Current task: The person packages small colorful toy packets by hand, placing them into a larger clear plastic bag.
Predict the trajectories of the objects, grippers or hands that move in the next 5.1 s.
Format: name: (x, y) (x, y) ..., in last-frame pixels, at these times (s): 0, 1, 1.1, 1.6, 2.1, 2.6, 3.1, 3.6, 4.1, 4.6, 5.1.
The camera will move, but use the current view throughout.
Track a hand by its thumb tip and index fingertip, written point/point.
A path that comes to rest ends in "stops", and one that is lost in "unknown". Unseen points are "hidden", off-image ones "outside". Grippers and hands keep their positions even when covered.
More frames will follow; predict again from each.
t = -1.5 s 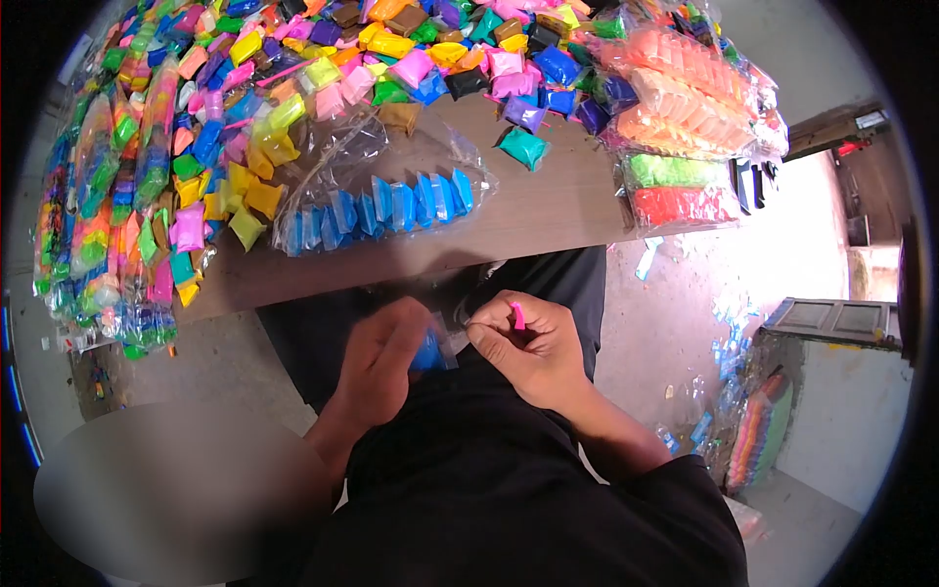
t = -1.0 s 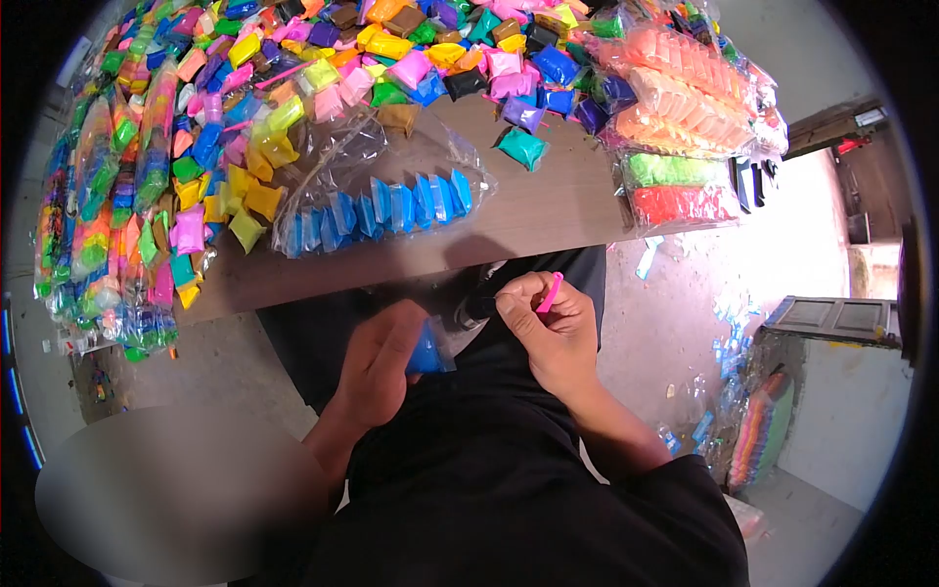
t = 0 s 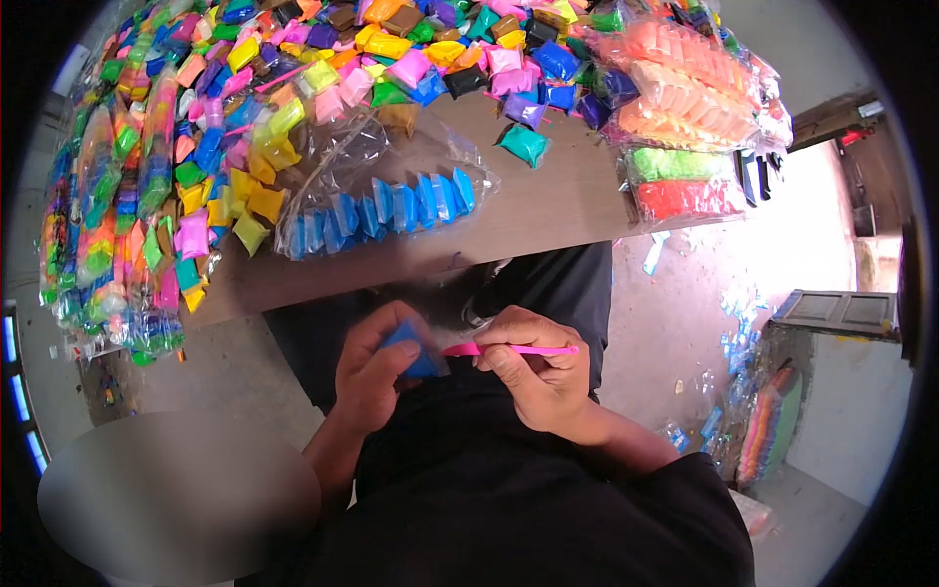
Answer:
small blue clay packet: (414, 351) (416, 356) (415, 357) (416, 359) (436, 369) (458, 379) (455, 372) (457, 385) (469, 393) (465, 392) (443, 368)
pink plastic clay knife: (509, 349) (514, 356) (515, 357) (499, 366) (508, 363) (498, 380) (521, 342) (509, 343) (506, 355) (507, 353) (531, 326)
left hand: (408, 343)/(424, 344) (409, 351)/(426, 350) (407, 351)/(426, 350) (409, 351)/(423, 348) (429, 350)/(446, 359) (449, 350)/(467, 370) (448, 353)/(457, 368) (451, 366)/(459, 375) (466, 377)/(462, 395) (474, 391)/(469, 393) (449, 374)/(458, 370)
right hand: (486, 351)/(476, 338) (494, 356)/(479, 346) (494, 357)/(480, 347) (477, 366)/(466, 348) (480, 373)/(471, 358) (478, 361)/(477, 356) (497, 349)/(483, 328) (479, 372)/(472, 352) (484, 363)/(475, 362) (471, 379)/(473, 364) (518, 327)/(488, 310)

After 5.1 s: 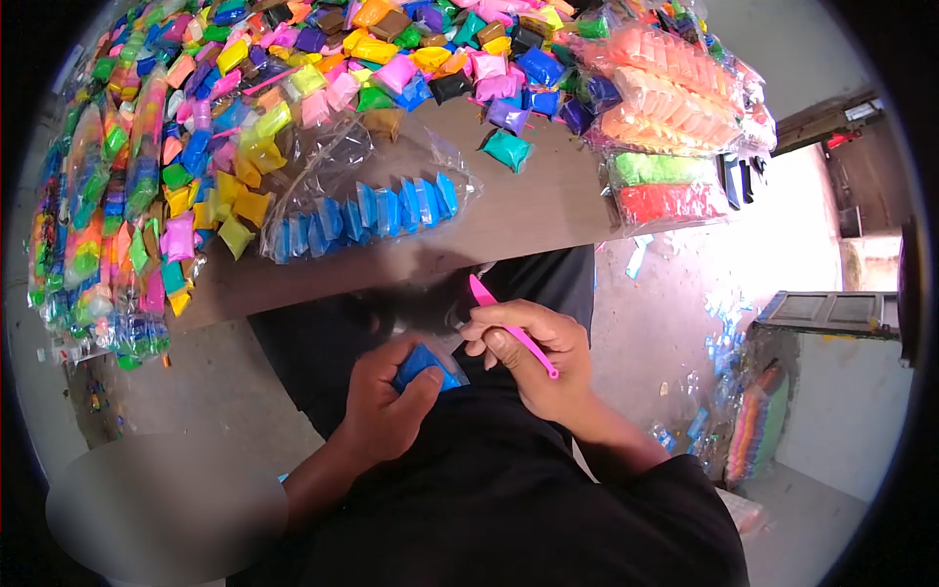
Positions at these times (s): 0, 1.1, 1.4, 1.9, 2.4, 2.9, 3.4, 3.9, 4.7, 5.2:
small blue clay packet: (427, 370) (430, 370) (431, 370) (430, 374) (433, 377) (432, 382) (428, 369) (430, 353) (433, 316) (436, 333)
pink plastic clay knife: (514, 327) (525, 338) (524, 340) (510, 345) (517, 357) (516, 363) (517, 371) (482, 353) (505, 310) (497, 328)
left hand: (433, 376)/(442, 372) (426, 342)/(448, 369) (423, 344)/(448, 369) (437, 351)/(446, 372) (438, 352)/(443, 383) (437, 358)/(448, 384) (432, 340)/(450, 374) (412, 315)/(426, 326) (443, 330)/(433, 324) (438, 337)/(434, 326)
right hand: (500, 328)/(470, 312) (501, 346)/(484, 339) (497, 346)/(482, 337) (487, 354)/(468, 351) (490, 367)/(477, 359) (489, 372)/(474, 371) (487, 386)/(474, 390) (444, 365)/(447, 360) (467, 321)/(466, 306) (461, 335)/(462, 337)

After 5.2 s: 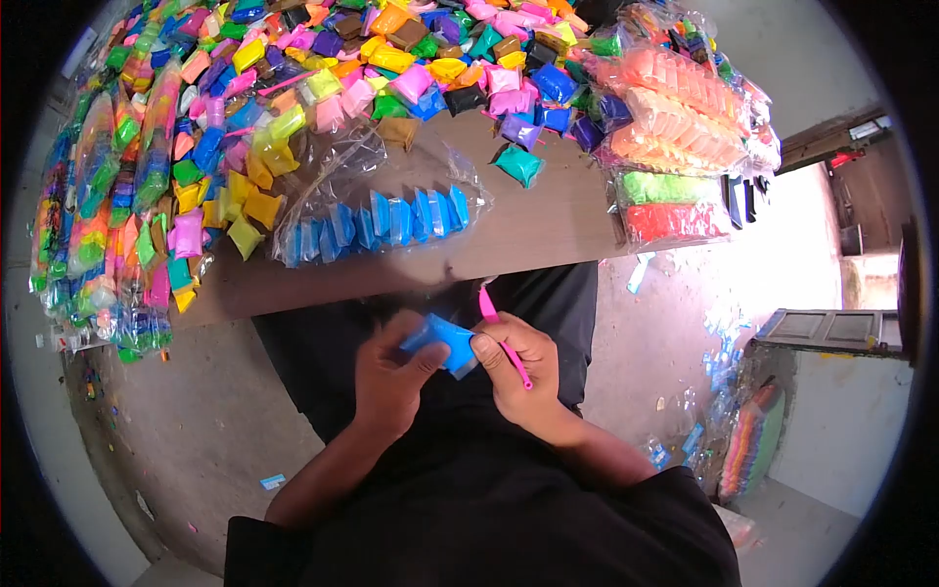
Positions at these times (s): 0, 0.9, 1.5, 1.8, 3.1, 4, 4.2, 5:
small blue clay packet: (445, 343) (447, 354) (416, 355) (410, 355) (436, 364) (441, 377) stops
pink plastic clay knife: (505, 340) (498, 331) (526, 365) (494, 412) (496, 373) (499, 388) (497, 398) (498, 370)
left hand: (447, 347)/(443, 336) (434, 325)/(433, 318) (443, 348)/(433, 342) (431, 342)/(416, 340) (460, 361)/(449, 358) (473, 380)/(462, 378) (474, 391)/(465, 388) (468, 388)/(455, 385)
right hand: (470, 347)/(470, 348) (463, 332)/(463, 333) (510, 345)/(488, 335) (474, 388)/(474, 376) (467, 374)/(465, 363) (469, 386)/(470, 374) (470, 399)/(468, 391) (466, 377)/(465, 372)

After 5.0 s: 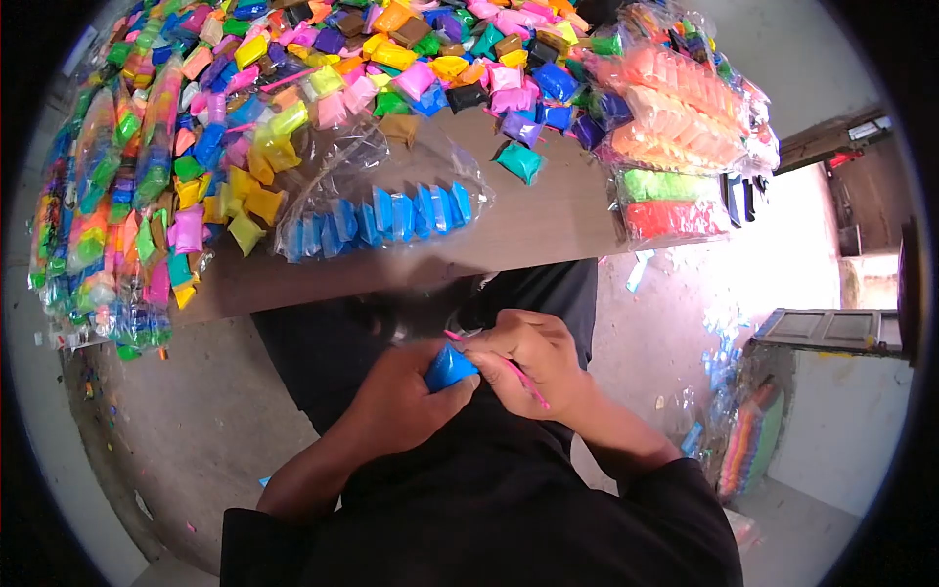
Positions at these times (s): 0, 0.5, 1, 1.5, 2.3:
small blue clay packet: (449, 371) (448, 385) (450, 364) (452, 363) (450, 344)
pink plastic clay knife: (502, 364) (506, 347) (503, 337) (506, 340) (532, 316)
left hand: (471, 383)/(458, 380) (473, 404)/(457, 403) (469, 377)/(454, 358) (445, 357)/(449, 369) (441, 352)/(436, 327)
right hand: (470, 371)/(469, 365) (481, 340)/(479, 330) (463, 343)/(468, 338) (461, 354)/(467, 354) (499, 312)/(492, 307)

